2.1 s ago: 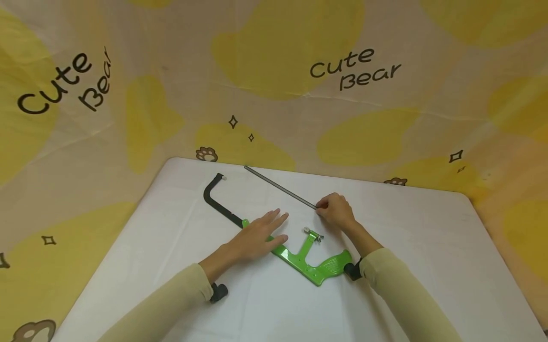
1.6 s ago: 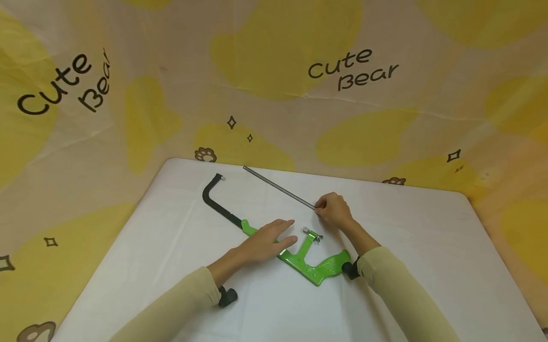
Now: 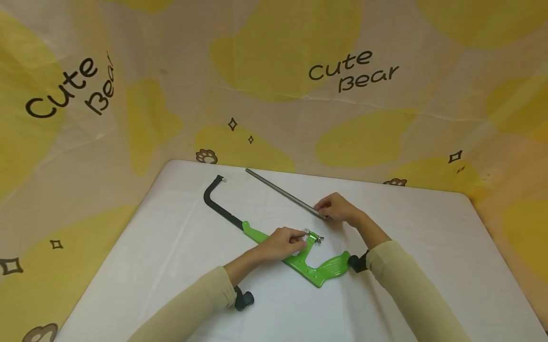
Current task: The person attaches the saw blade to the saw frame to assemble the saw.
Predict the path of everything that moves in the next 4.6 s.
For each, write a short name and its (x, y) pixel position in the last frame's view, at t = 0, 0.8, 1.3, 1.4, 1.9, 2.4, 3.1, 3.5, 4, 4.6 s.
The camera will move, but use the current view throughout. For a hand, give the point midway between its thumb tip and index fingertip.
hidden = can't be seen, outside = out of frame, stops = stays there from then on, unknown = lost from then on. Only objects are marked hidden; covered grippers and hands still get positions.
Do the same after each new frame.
metal saw blade: (286, 194) (288, 196) (284, 198) (283, 198) (280, 197) (278, 197) (270, 198) (266, 199) stops
right hand: (314, 211) (312, 212) (309, 214) (309, 214) (307, 213) (303, 213) (297, 214) stops

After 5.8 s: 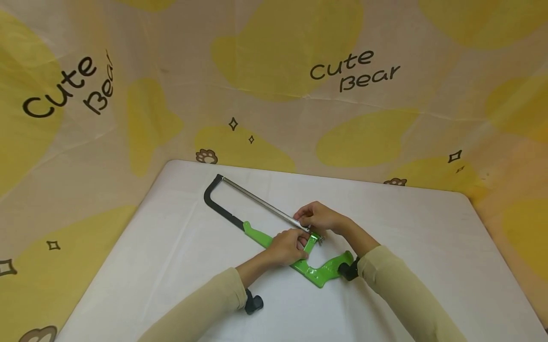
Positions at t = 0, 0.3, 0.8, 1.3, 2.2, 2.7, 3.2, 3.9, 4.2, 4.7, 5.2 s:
right hand: (295, 222) (296, 222) (299, 221) (315, 231) (319, 244) stops

